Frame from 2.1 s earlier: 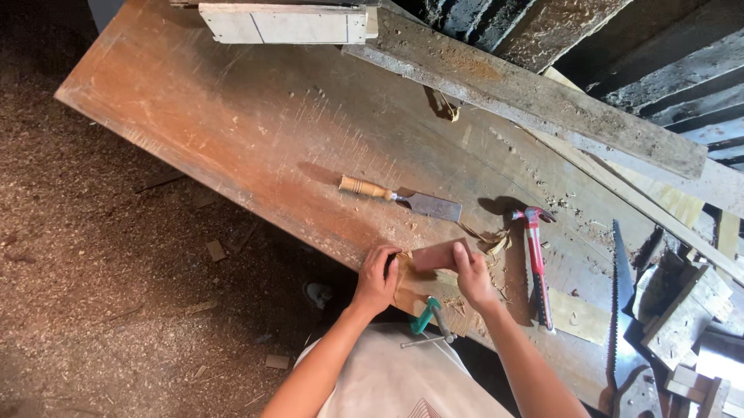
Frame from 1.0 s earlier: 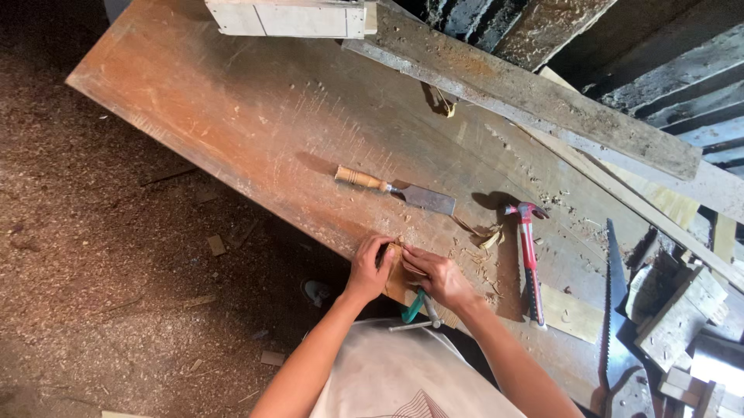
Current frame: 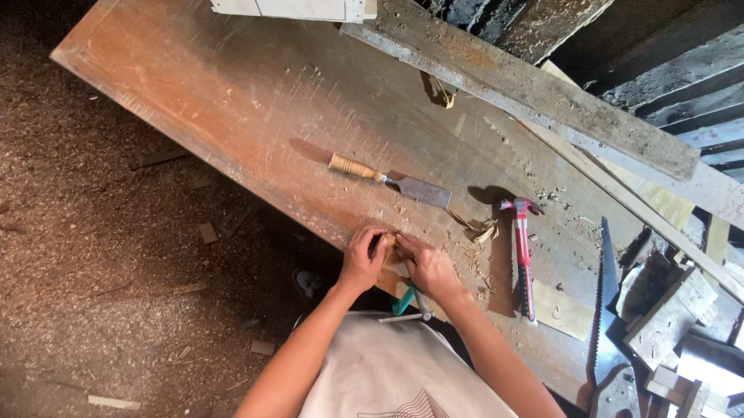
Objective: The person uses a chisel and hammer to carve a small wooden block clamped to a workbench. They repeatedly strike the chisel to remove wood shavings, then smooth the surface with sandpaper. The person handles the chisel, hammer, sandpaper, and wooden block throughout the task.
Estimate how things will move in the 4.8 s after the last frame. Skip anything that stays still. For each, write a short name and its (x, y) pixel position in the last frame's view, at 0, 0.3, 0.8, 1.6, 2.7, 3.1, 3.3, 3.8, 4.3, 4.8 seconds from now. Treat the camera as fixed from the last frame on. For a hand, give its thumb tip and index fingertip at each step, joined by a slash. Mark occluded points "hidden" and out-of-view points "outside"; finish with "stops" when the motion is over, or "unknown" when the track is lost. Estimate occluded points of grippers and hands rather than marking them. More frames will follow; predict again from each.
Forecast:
reddish-brown folded sandpaper: (401, 248) (400, 250) (398, 242) hidden (401, 261) (398, 261) (401, 264) (402, 252) (399, 262) (401, 251)
left hand: (384, 238)/(384, 229) (384, 238)/(384, 230) (385, 239)/(384, 231) (383, 239)/(383, 231) (395, 262)/(380, 231) (392, 257)/(380, 233) (392, 255)/(380, 230) (386, 264)/(381, 228) stops
right hand: (411, 259)/(403, 236) (410, 261)/(398, 239) (404, 255)/(397, 237) (397, 256)/(395, 243) (400, 232)/(404, 230) (395, 221)/(403, 228) (397, 221)/(404, 228) (402, 212)/(407, 219) (401, 225)/(407, 231) (403, 212)/(407, 222)

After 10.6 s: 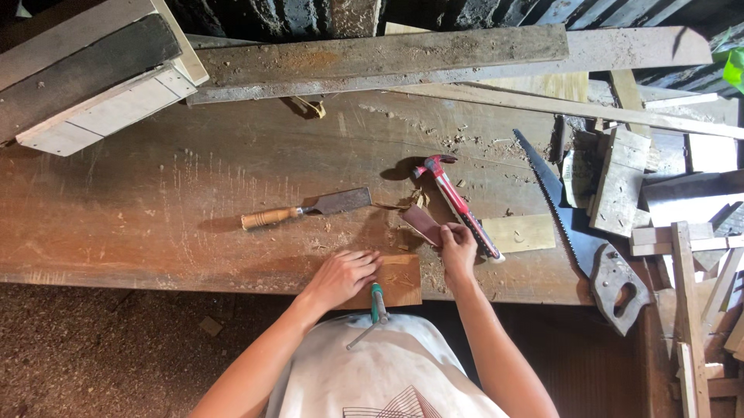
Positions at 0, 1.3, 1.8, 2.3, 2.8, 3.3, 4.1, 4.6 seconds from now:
reddish-brown folded sandpaper: (423, 225) (389, 256) (391, 249) (392, 259) (393, 257) (391, 251) (391, 258) (378, 258)
left hand: (374, 278)/(379, 260) (377, 268)/(398, 256) (382, 266)/(402, 253) (378, 270)/(401, 262) (377, 272)/(400, 258) (388, 266)/(401, 250) (380, 273)/(400, 260) (388, 265)/(385, 257)
right hand: (445, 228)/(446, 227) (416, 260)/(417, 258) (414, 257)/(418, 256) (415, 259)/(418, 256) (414, 258)/(418, 256) (413, 259)/(416, 256) (413, 259)/(417, 256) (422, 255)/(423, 253)

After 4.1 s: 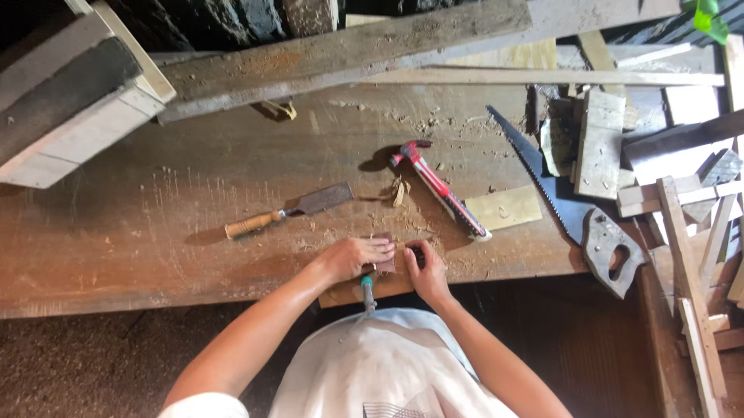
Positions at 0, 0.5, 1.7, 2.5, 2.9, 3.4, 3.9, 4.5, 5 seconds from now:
reddish-brown folded sandpaper: (384, 252) (370, 253) (392, 249) (391, 248) (390, 241) (395, 242) (398, 240) stops
left hand: (374, 268)/(393, 253) (381, 259)/(377, 252) (389, 271)/(392, 250) (388, 271)/(391, 250) (393, 270)/(391, 246) (397, 264)/(393, 243) (393, 265)/(397, 237) (396, 256)/(399, 237) (393, 258)/(394, 240)
right hand: (407, 251)/(410, 247) (415, 245)/(417, 244) (397, 260)/(402, 269) (396, 259)/(401, 268) (397, 252)/(402, 260) (397, 244)/(401, 251) (406, 241)/(410, 251) (407, 238)/(410, 247) (403, 245)/(405, 257)

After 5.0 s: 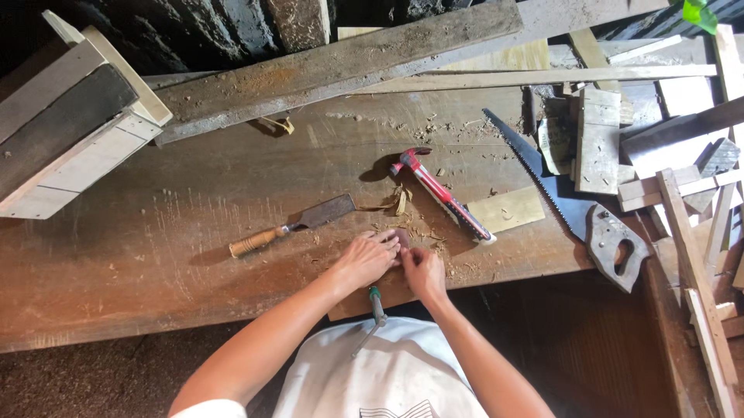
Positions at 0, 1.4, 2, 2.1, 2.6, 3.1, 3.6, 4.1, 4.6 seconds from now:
reddish-brown folded sandpaper: (401, 242) (396, 243) (398, 246) (397, 245) (397, 246) (396, 238) (397, 243) (372, 257) (394, 255)
left hand: (394, 262)/(394, 243) (392, 266)/(394, 247) (391, 265)/(392, 245) (389, 263)/(392, 247) (394, 265)/(394, 244) (389, 269)/(391, 250) (395, 268)/(395, 248) (367, 263)/(372, 262) (383, 274)/(389, 257)
right hand: (404, 248)/(406, 260) (402, 253)/(406, 260) (401, 255)/(407, 263) (402, 252)/(406, 258) (402, 254)/(408, 263) (403, 252)/(410, 257) (405, 254)/(409, 261) (412, 259)/(402, 277) (420, 263)/(420, 269)

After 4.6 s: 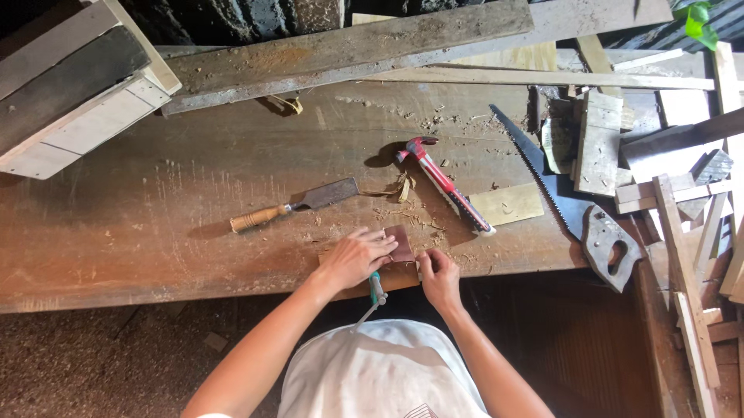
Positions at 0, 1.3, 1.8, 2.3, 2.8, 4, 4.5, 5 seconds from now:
reddish-brown folded sandpaper: (399, 243) (378, 230) (385, 242) (366, 239) (346, 252) (334, 251) (329, 250) (335, 245)
left hand: (387, 261)/(394, 245) (332, 252)/(333, 233) (326, 256)/(329, 238) (320, 255)/(321, 251) (317, 256)/(317, 253) (317, 260)/(315, 255) (317, 260)/(313, 239) (315, 262)/(308, 237)
right hand: (424, 253)/(423, 259) (390, 255)/(386, 233) (395, 258)/(388, 239) (382, 257)/(369, 245) (371, 264)/(358, 253) (366, 264)/(352, 256) (353, 261)/(343, 255) (348, 260)/(345, 255)

